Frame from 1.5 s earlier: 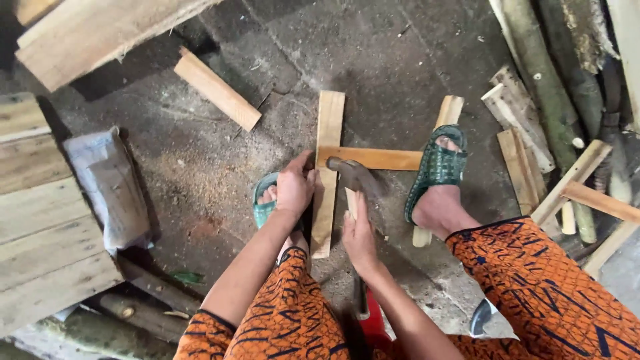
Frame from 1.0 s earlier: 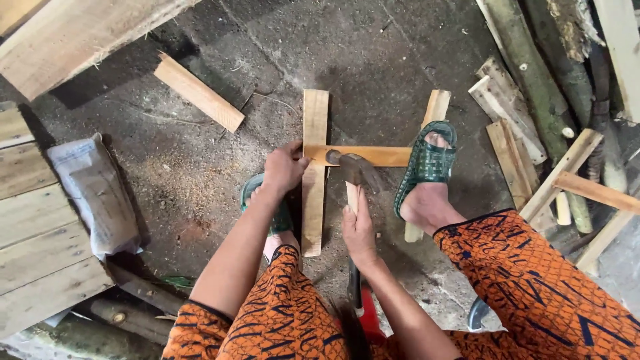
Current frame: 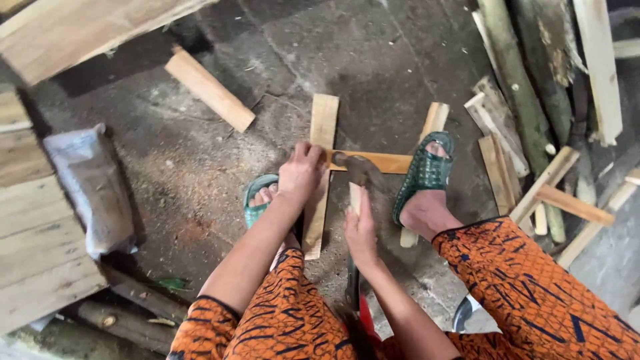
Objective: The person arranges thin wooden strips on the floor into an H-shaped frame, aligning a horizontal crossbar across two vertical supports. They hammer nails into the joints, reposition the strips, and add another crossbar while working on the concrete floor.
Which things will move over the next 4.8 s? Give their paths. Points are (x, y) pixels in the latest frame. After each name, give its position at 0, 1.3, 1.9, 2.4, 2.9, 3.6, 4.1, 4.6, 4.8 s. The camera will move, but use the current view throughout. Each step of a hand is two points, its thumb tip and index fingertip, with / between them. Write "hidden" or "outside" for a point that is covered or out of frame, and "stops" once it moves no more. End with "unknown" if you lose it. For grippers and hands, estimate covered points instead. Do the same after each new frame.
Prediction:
claw hammer with wooden handle: (356, 187) (349, 193) (398, 211) (356, 222) (356, 213) (350, 213) (347, 215) (377, 218) (371, 229)
orange-brown wooden strip: (385, 163) (380, 162) (373, 169) (383, 174) (387, 172) (383, 172) (384, 171) (380, 176) (378, 174)
pale flat wooden strip: (319, 177) (320, 176) (320, 190) (324, 200) stops
left hand: (325, 165)/(321, 153) (317, 162)/(317, 161) (316, 172)/(317, 170) (315, 191)/(315, 187) (316, 189)/(315, 185) (310, 189)/(310, 188) (311, 188)/(311, 188) (315, 189)/(306, 181) (308, 184)/(304, 172)
right hand: (350, 209)/(363, 189) (346, 215)/(346, 194) (390, 238)/(406, 211) (356, 247)/(358, 228) (358, 237)/(357, 220) (356, 237)/(354, 219) (356, 237)/(352, 218) (373, 241)/(378, 220) (366, 254)/(376, 228)

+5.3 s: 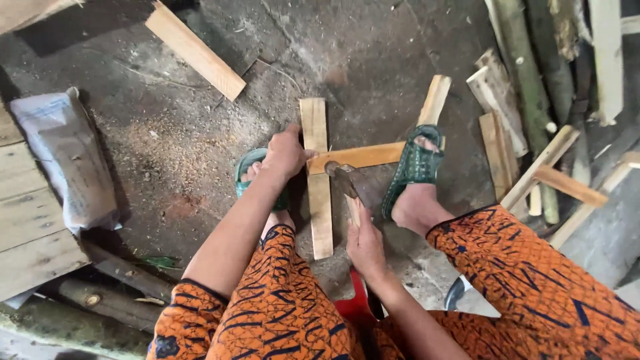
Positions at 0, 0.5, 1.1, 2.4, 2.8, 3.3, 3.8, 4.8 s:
claw hammer with wooden handle: (349, 196) (348, 194) (375, 213) outside (432, 208) (360, 182) (400, 162) (404, 94)
orange-brown wooden strip: (374, 155) (379, 154) (378, 154) (384, 158) (384, 158) (383, 153) (379, 153) (419, 98)
pale flat wooden strip: (318, 179) (320, 176) (319, 175) (323, 192) (323, 192) (320, 179) (320, 176) (361, 73)
left hand: (314, 152)/(301, 132) (316, 154)/(303, 139) (317, 153)/(304, 139) (279, 186)/(279, 147) (288, 209)/(283, 203) (315, 172)/(305, 167) (332, 190)/(305, 163) (359, 93)/(359, 52)
right hand: (350, 223)/(356, 199) (343, 217)/(343, 197) (365, 233)/(364, 233) (626, 155)/(634, 180) (441, 227)/(438, 221) (370, 199)/(367, 194) (400, 183)/(402, 166) (405, 117)/(405, 98)

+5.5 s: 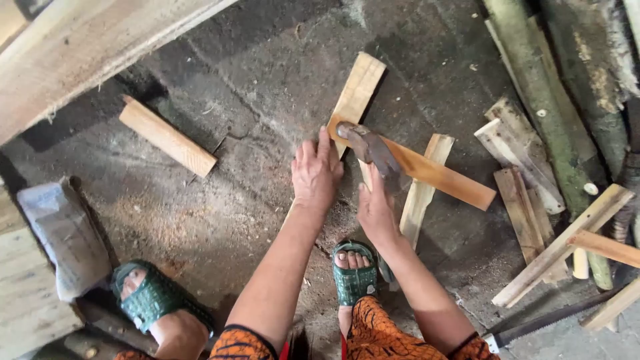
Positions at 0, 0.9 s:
right hand: (361, 185)/(368, 164) (362, 177)/(370, 148)

